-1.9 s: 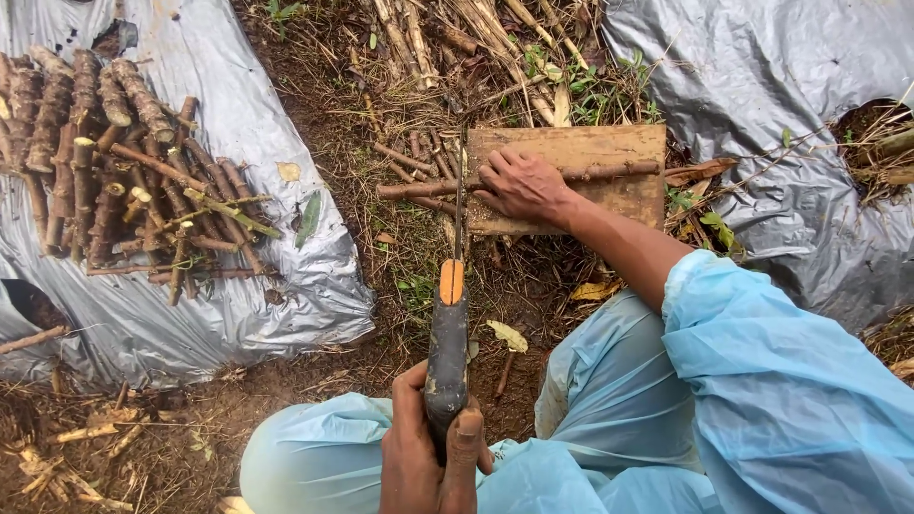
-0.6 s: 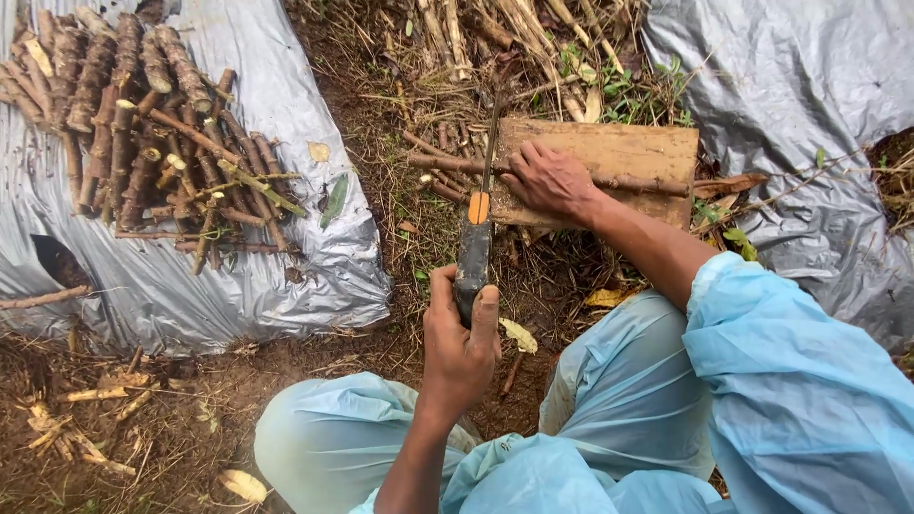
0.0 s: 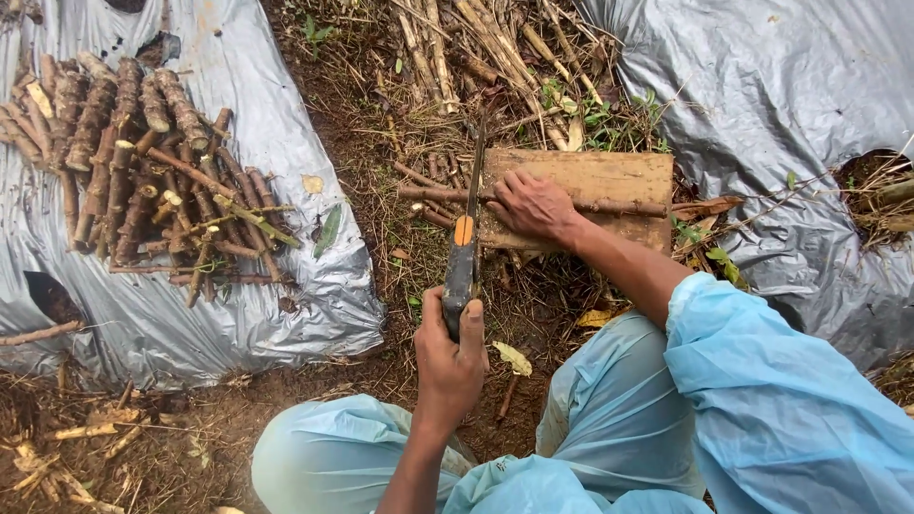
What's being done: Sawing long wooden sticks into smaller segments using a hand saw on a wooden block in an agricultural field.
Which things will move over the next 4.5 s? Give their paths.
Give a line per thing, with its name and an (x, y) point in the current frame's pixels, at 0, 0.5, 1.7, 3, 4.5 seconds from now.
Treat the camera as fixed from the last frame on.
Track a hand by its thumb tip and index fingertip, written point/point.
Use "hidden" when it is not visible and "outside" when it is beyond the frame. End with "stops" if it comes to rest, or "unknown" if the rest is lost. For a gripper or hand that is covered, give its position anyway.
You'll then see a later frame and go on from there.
hand saw with orange and black handle: (466, 226) (476, 274) (460, 228) (467, 224) (326, 226)
straight brown stick: (531, 201) (532, 192) (528, 194) (531, 189) (566, 184)
left hand: (478, 297)/(473, 294) (497, 381)/(480, 361) (480, 306)/(473, 311) (482, 297)/(480, 297) (366, 299)/(369, 307)
right hand: (491, 192)/(510, 183) (489, 190)/(509, 181) (486, 186)/(508, 178) (492, 187)/(505, 176) (553, 191)/(558, 179)

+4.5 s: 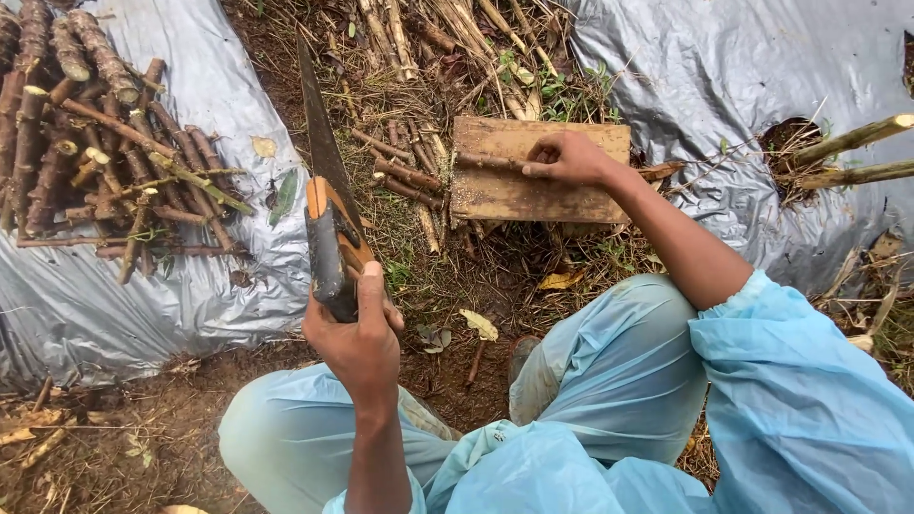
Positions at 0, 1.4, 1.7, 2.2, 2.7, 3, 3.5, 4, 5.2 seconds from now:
hand saw with orange and black handle: (323, 193) (401, 220) (457, 226) (480, 231) (476, 234) (485, 232) (487, 261) (501, 224) (445, 246)
straight brown stick: (540, 168) (469, 162) (464, 161) (467, 161) (469, 162) (467, 167) (467, 162) (467, 161) (457, 140)
left hand: (368, 271)/(371, 280) (447, 316)/(439, 319) (489, 317)/(482, 338) (516, 324)/(507, 345) (517, 323)/(511, 334) (530, 322)/(506, 318) (527, 378)/(478, 347) (548, 324)/(513, 306) (505, 332)/(494, 324)
right hand: (528, 175)/(532, 165) (464, 164)/(473, 150) (458, 162)/(473, 156) (460, 161)/(466, 154) (469, 166)/(490, 152) (475, 174)/(488, 160) (476, 167)/(490, 156) (475, 166)/(488, 153) (473, 153)/(491, 142)

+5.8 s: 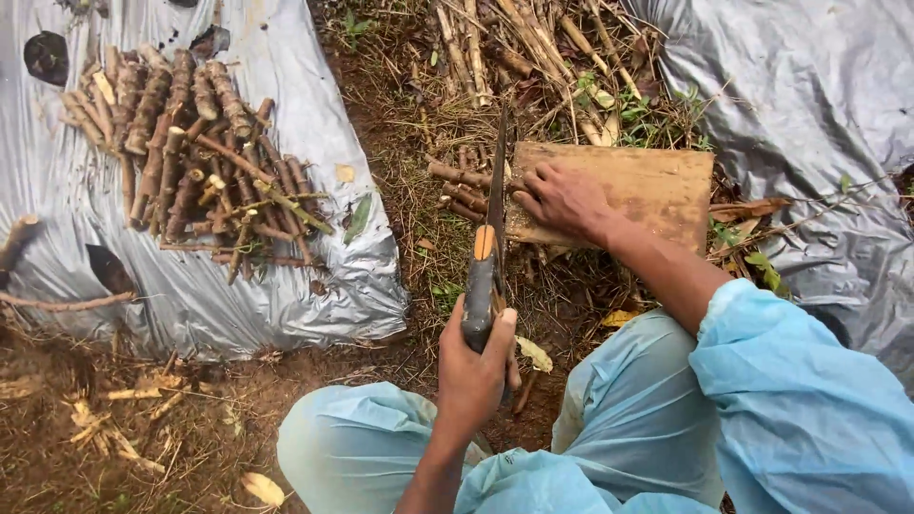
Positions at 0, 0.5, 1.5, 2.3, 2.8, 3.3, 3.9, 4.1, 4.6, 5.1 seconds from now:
hand saw with orange and black handle: (486, 236) (501, 236) (497, 243) (480, 265) (483, 258) (493, 229) (493, 222) (489, 264) (488, 269) (489, 240)
straight brown stick: (508, 186) (509, 191) (506, 188) (500, 211) (505, 186) (506, 188) (504, 186) (505, 196) stops
left hand: (510, 324)/(507, 319) (532, 323)/(522, 319) (528, 329)/(520, 329) (499, 348)/(495, 340) (500, 349)/(491, 342) (516, 319)/(499, 316) (508, 295)/(501, 282) (512, 344)/(504, 342) (520, 354)/(509, 359) (502, 321)/(491, 302)
right hand: (518, 197)/(533, 189) (518, 197)/(535, 187) (515, 194)/(534, 187) (511, 218)/(524, 203) (510, 193)/(525, 184) (514, 198)/(532, 190) stops

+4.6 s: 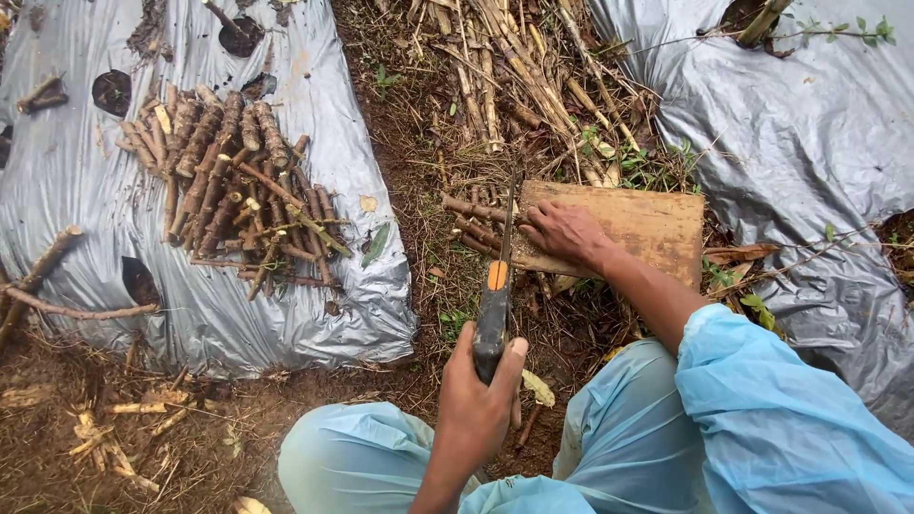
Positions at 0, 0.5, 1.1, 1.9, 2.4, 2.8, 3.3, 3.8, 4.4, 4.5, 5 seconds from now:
hand saw with orange and black handle: (498, 271) (499, 250) (497, 266) (500, 256) (503, 237) (496, 292) (498, 260) (491, 249) (494, 269) stops
straight brown stick: (517, 218) (520, 219) (520, 208) (515, 220) (514, 214) (519, 221) (511, 238) (510, 226) (512, 216) (510, 215) (510, 224)
left hand: (526, 347)/(516, 354) (510, 323)/(501, 308) (514, 350)/(507, 337) (510, 326)/(502, 325) (517, 300)/(509, 303) (515, 383)/(496, 388) (509, 316)/(505, 316) (512, 313)/(506, 320) (509, 342)/(509, 336) (506, 342)/(506, 330) (513, 332)/(502, 358)

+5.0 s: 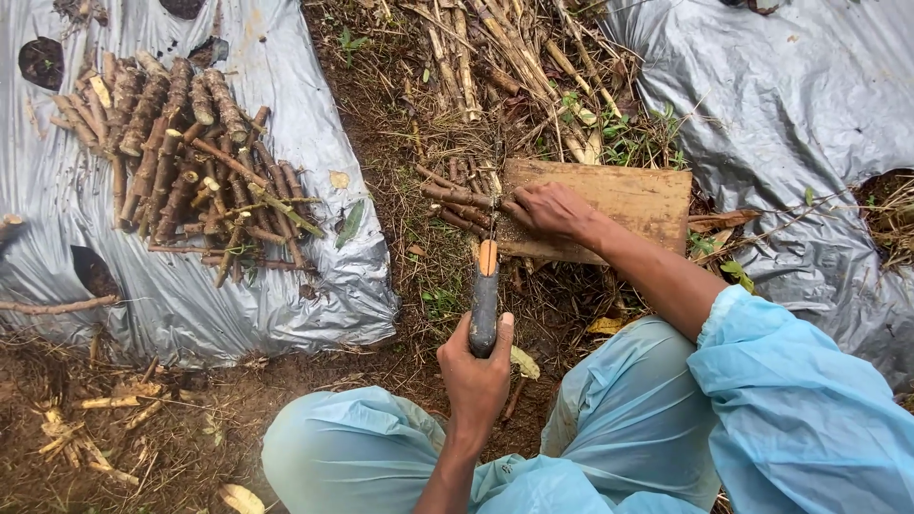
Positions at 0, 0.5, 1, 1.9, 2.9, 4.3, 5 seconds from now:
hand saw with orange and black handle: (488, 253) (489, 245) (494, 293) (498, 259) (471, 284) (492, 249) (493, 240)
straight brown stick: (500, 203) (494, 207) (508, 207) (495, 214) (479, 196) (524, 195) (524, 189)
left hand: (510, 321)/(500, 349) (505, 317)/(505, 311) (526, 380)/(497, 395) (520, 331)/(509, 346) (497, 366)/(475, 386) (501, 346)/(499, 343) (501, 320)/(498, 325)
right hand: (507, 208)/(528, 207) (511, 209)/(526, 199) (517, 205)/(533, 197) (517, 202)/(536, 192) (517, 184)/(529, 175) (508, 210)/(526, 195) (511, 200)/(530, 190)

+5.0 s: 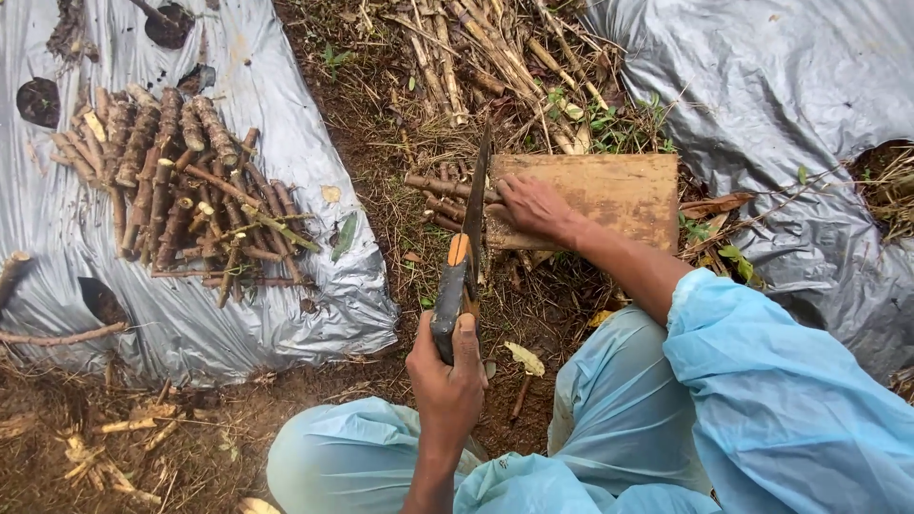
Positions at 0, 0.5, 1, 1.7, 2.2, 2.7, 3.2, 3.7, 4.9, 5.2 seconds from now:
hand saw with orange and black handle: (463, 246) (442, 236) (389, 247) (419, 247) stops
straight brown stick: (486, 194) (479, 184) (479, 157) (445, 232) (473, 198) (360, 202) (216, 233) stops
short brown stick segment: hidden hidden hidden hidden (396, 220) (353, 192) (206, 232) stops
long thin curved stick: (57, 340) (57, 340) (57, 340) (57, 340) (57, 340) (57, 340) (57, 340) (57, 340) (84, 343) (71, 347)
left hand: (474, 323)/(473, 329) (460, 355)/(446, 367) (463, 308)/(442, 300) (423, 241)/(403, 250) (392, 237)/(380, 243) (346, 219)/(336, 212) (232, 244)/(194, 227) (255, 236)/(222, 216) (122, 313)/(130, 324) (64, 302)/(84, 317)
right hand: (489, 205)/(506, 195) (489, 195)/(511, 184) (499, 176)/(514, 158) (452, 227)/(475, 216) (455, 205)/(481, 201) (347, 205)/(350, 206) (240, 228)/(237, 195) (314, 269)/(304, 257) (309, 319)/(293, 271) (313, 334)/(296, 289)

